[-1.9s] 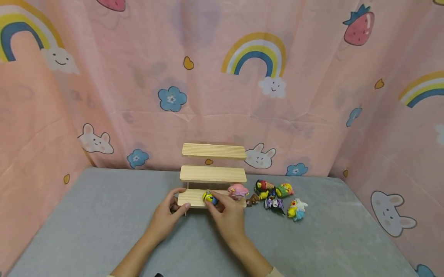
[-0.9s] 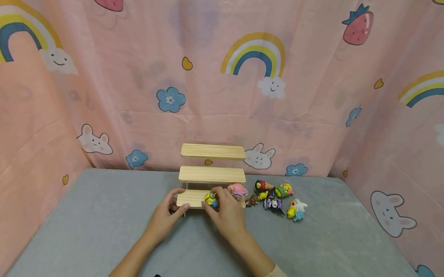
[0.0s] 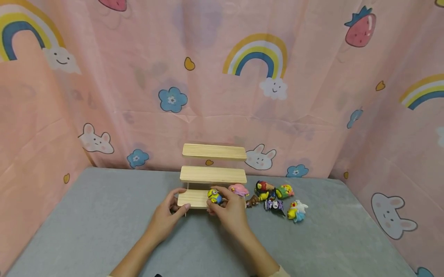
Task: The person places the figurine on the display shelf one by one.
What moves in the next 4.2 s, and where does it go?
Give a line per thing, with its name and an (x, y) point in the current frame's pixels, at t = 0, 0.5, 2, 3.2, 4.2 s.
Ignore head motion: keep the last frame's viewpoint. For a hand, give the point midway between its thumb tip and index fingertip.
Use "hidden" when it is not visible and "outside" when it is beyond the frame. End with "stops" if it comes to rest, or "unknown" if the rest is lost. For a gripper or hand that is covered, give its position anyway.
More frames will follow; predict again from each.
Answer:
yellow and blue minion figurine: (215, 197) (214, 199) (212, 196) (191, 194) (191, 192)
right hand: (215, 194) (213, 195) (214, 192) (197, 191) (196, 189)

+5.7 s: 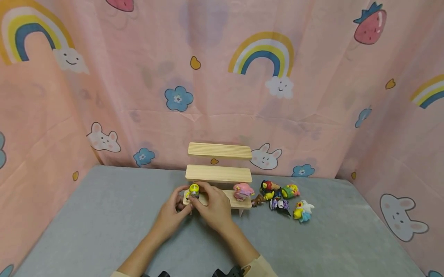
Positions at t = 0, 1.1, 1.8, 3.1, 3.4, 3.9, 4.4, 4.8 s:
black and purple Kuromi figurine: (280, 204) (280, 204) (282, 205) (282, 204) (281, 203) (279, 203) (271, 205) (269, 208)
right hand: (199, 190) (232, 193) (280, 195) (287, 200) (288, 201) (287, 202) (282, 202) (283, 200)

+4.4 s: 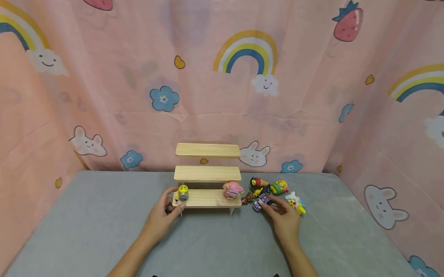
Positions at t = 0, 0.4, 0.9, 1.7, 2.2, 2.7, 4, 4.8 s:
black and purple Kuromi figurine: (262, 202) (259, 205) (258, 205) (257, 205) (257, 197) (229, 189) (207, 192) (208, 192)
right hand: (272, 199) (273, 197) (272, 197) (271, 197) (272, 191) (244, 179) (219, 184) (221, 184)

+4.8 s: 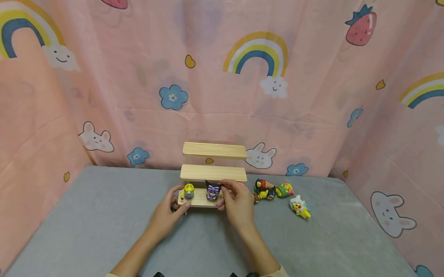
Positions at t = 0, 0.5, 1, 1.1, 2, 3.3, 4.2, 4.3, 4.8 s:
yellow figurine with white hat: (300, 207) (300, 207) (300, 207) (300, 207) hidden (299, 203) (303, 190) (302, 189) (284, 183)
right hand: (226, 184) (232, 179) (256, 177) (261, 179) (297, 188) (300, 198) (307, 180) (306, 179) (289, 173)

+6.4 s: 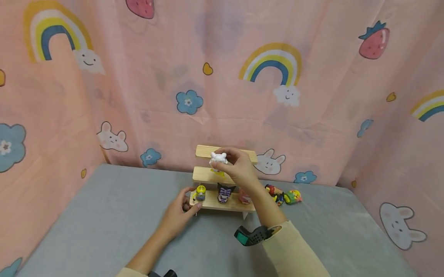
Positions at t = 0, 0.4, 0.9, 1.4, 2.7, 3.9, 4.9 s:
yellow figurine with white hat: (219, 163) (208, 167) (203, 169) stops
right hand: (220, 158) (210, 159) (206, 162) (206, 162) (231, 158) (289, 187) (286, 194)

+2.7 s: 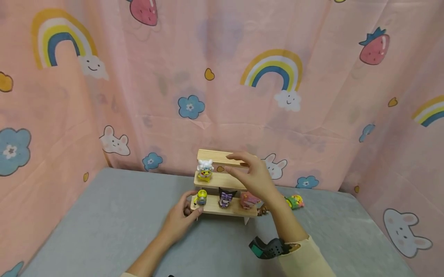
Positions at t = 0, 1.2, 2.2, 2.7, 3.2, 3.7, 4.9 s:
right hand: (232, 162) (290, 191) (288, 198) (286, 197) (283, 198) (283, 198) (278, 199)

